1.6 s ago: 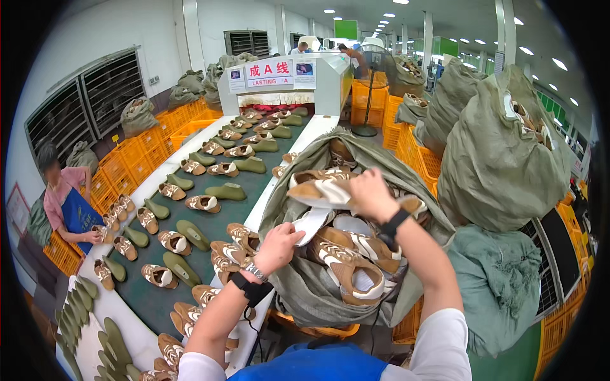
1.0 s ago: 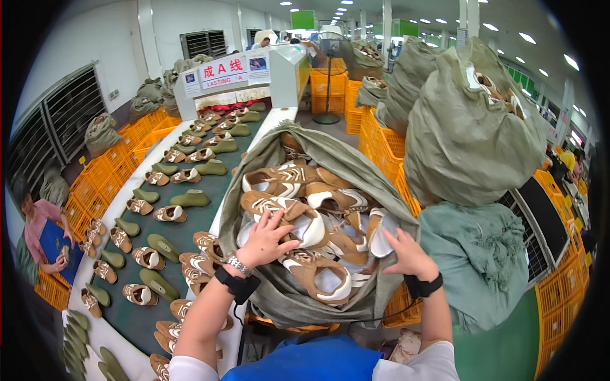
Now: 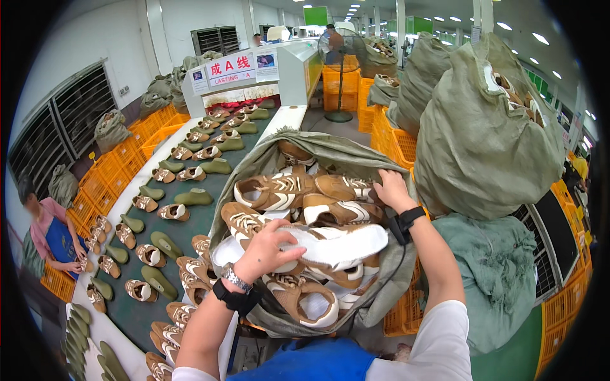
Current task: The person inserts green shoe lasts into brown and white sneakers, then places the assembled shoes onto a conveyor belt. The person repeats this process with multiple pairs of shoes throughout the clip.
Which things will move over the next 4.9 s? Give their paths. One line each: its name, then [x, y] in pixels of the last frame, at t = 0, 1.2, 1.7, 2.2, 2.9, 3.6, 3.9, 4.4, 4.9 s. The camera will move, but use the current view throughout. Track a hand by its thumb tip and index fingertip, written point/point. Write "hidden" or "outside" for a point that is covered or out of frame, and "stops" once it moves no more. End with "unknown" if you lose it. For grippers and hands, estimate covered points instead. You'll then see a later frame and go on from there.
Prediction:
brown and white sneaker: [335, 246] [323, 234] [276, 193] [276, 196] [275, 198] stops
brown and white sneaker: hidden hidden [347, 201] [352, 191] [278, 227] [187, 309] [192, 308] [200, 303] [198, 309]
left hand: [302, 253]/[293, 244] [291, 247]/[279, 233] [242, 198]/[233, 202] [241, 200]/[233, 206] [282, 244]/[289, 231] [194, 333]/[181, 313] [199, 331]/[187, 314] [209, 328]/[197, 307] [209, 331]/[196, 312]
right hand: [366, 186]/[372, 182] [372, 178]/[366, 165] [335, 217]/[325, 203] [363, 197]/[362, 173] [321, 289]/[332, 242] [334, 232]/[326, 224] [336, 228]/[331, 221] [330, 222]/[332, 217] [337, 205]/[339, 193]

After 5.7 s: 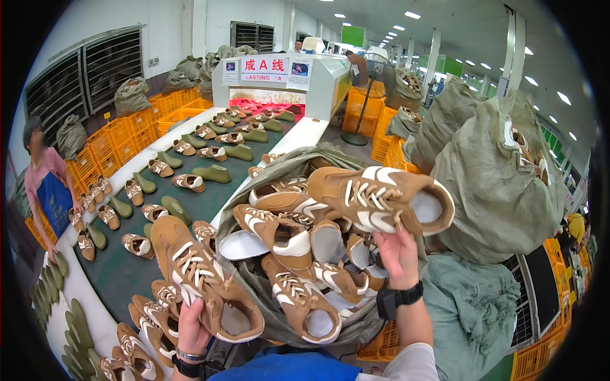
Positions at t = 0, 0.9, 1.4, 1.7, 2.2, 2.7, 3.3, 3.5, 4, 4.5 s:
brown and white sneaker: [205, 278] [91, 321] [65, 298] hidden hidden hidden hidden hidden hidden hidden
brown and white sneaker: [381, 200] [87, 298] [57, 294] hidden hidden hidden hidden hidden hidden hidden
brown and white sneaker: [301, 300] hidden hidden hidden [277, 294] [291, 229] [294, 280] stops
brown and white sneaker: hidden hidden hidden hidden hidden [310, 295] [303, 297] [303, 297] [279, 302] [224, 285]
left hand: [199, 300]/[200, 281] [77, 312]/[81, 308] [60, 302]/[65, 306] [67, 281]/[69, 276] [258, 320]/[278, 297] [247, 322]/[246, 319] [258, 326]/[261, 315] [264, 314]/[261, 302] [267, 297]/[269, 284] [187, 289]/[202, 281]
right hand: [399, 224]/[395, 208] [189, 322]/[184, 313] [191, 334]/[190, 328] [238, 303]/[236, 297] [319, 309]/[329, 282] [328, 223]/[327, 219] [290, 301]/[289, 285] [289, 295]/[291, 286] [251, 316]/[257, 311] [287, 304]/[296, 295]

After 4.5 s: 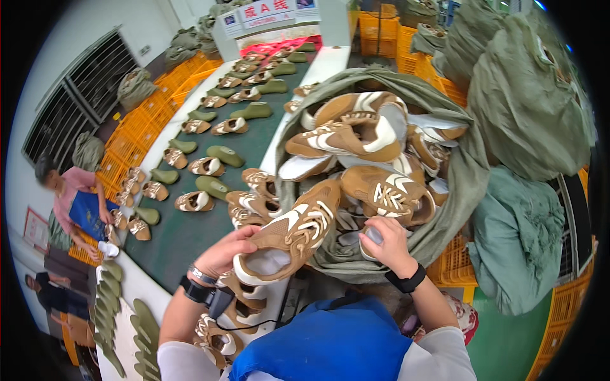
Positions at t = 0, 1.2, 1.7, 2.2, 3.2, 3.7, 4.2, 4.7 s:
brown and white sneaker: [291, 231] [245, 261] hidden hidden hidden hidden hidden hidden
brown and white sneaker: [424, 152] [411, 131] [423, 129] [421, 126] [413, 117] [420, 124] stops
brown and white sneaker: hidden hidden [350, 220] [336, 200] [262, 147] [282, 200] [411, 206] [405, 202]
left hand: [255, 247]/[267, 233] [329, 272]/[330, 249] [332, 214]/[332, 208] [315, 202]/[315, 197] [243, 166]/[261, 158] [287, 250]/[288, 222] [336, 200]/[343, 190] [246, 185]/[246, 184]
right hand: [363, 236]/[371, 224] [426, 136]/[418, 116] [438, 153]/[444, 131] [428, 163]/[438, 137] [421, 155]/[425, 134] [424, 173]/[427, 154] [420, 222]/[413, 207] [415, 218]/[405, 204]

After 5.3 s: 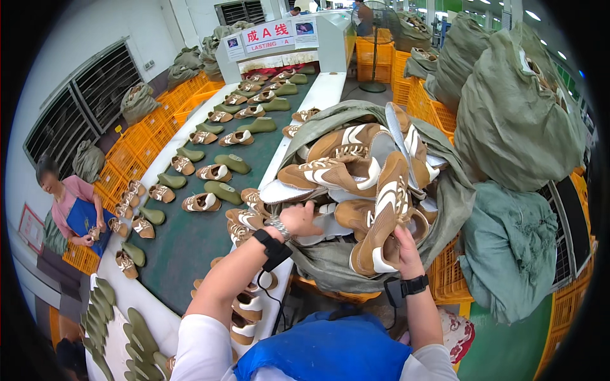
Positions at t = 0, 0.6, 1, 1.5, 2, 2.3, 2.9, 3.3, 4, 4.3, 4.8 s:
brown and white sneaker: [386, 214] [391, 216] [385, 219] [382, 223] [392, 219] [390, 219] [399, 221] [348, 236] hidden hidden hidden
brown and white sneaker: hidden hidden hidden [327, 248] [323, 247] [282, 256] [291, 285] [229, 264] [203, 287] [198, 308] [172, 317]
left hand: [321, 234]/[307, 208] [333, 244]/[332, 243] [319, 254]/[325, 247] [317, 260]/[314, 242] [324, 252]/[321, 225] [281, 288]/[257, 239] [244, 314]/[256, 313] [190, 311]/[188, 301] [186, 337]/[169, 326] [179, 338]/[175, 337] [170, 353]/[161, 353]
right hand: [396, 226]/[387, 217] [402, 232]/[391, 222] [396, 235]/[386, 224] [392, 245]/[385, 229] [403, 227]/[385, 228] [402, 227]/[381, 233] [411, 231]/[394, 230] [360, 249]/[340, 247] [195, 319]/[186, 300] [184, 313]/[189, 310] [171, 327]/[168, 320]

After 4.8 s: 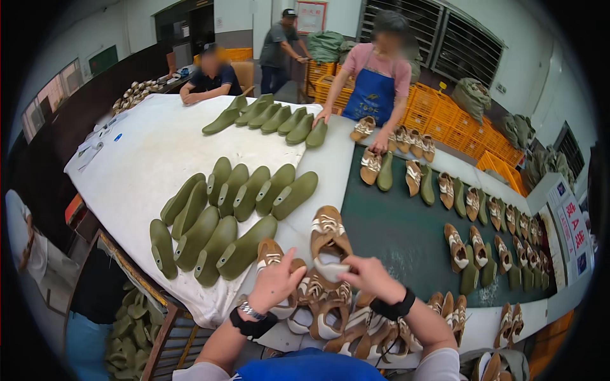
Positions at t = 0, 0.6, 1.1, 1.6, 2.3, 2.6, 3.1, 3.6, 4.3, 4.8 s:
brown and white sneaker: [330, 244] [367, 115] [367, 115] [367, 115] [367, 115] [367, 115] [367, 115] [367, 115] hidden hidden
green shoe last: [295, 194] [296, 193] [322, 207] [436, 258] [443, 260] [452, 264] stops
green shoe last: [248, 247] [250, 247] [248, 245] [263, 213] [394, 245] [407, 247] stops
brown and white sneaker: hidden hidden hidden [395, 325] [395, 325] [395, 325] [410, 320] [410, 310] [406, 311] [413, 271]
left hand: [299, 271]/[292, 254] [236, 273]/[225, 263] [231, 267]/[217, 261] [240, 216]/[229, 214] [381, 259]/[380, 238] [371, 274]/[377, 261] [384, 338]/[397, 320] [388, 311]/[398, 296] [374, 322]/[385, 324] [380, 282]/[393, 269]
right hand: [338, 277]/[343, 267] [286, 200]/[289, 193] [327, 209]/[326, 208] [428, 274]/[427, 271] [435, 281]/[432, 275] [441, 295]/[437, 291] [414, 335]/[421, 326] [417, 330]/[423, 317] [412, 319]/[424, 313] [385, 309]/[393, 297]

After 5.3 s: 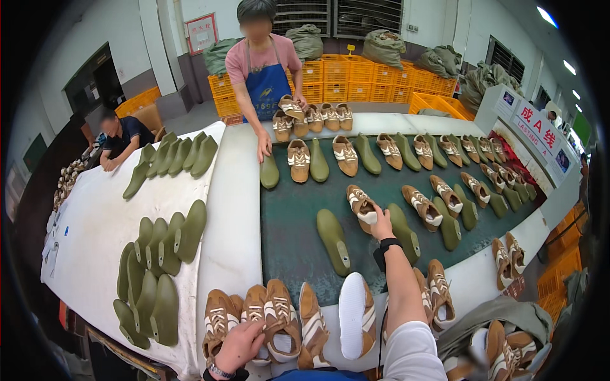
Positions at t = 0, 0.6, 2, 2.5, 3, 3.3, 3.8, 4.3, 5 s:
brown and white sneaker: [356, 314] [349, 323] [263, 364] [266, 349] [255, 326] [292, 238] [316, 214] [323, 210] [323, 210]
green shoe last: [165, 310] [165, 310] [165, 310] [165, 310] [165, 310] [165, 310] [165, 310] [172, 306] [303, 261]
left hand: [264, 337]/[265, 324] [259, 352]/[259, 339] [265, 357]/[257, 341] [269, 353]/[278, 351] [255, 320]/[260, 316] [257, 318]/[246, 296] [210, 338]/[199, 326] [175, 317]/[164, 313] [273, 346]/[275, 320]
right hand: [371, 224]/[372, 208] [354, 315]/[369, 289] [309, 352]/[289, 346] [307, 349]/[297, 346] [288, 364]/[288, 345] [317, 282]/[319, 270] [331, 239]/[322, 228] [349, 311]/[345, 302] [314, 263]/[298, 275]

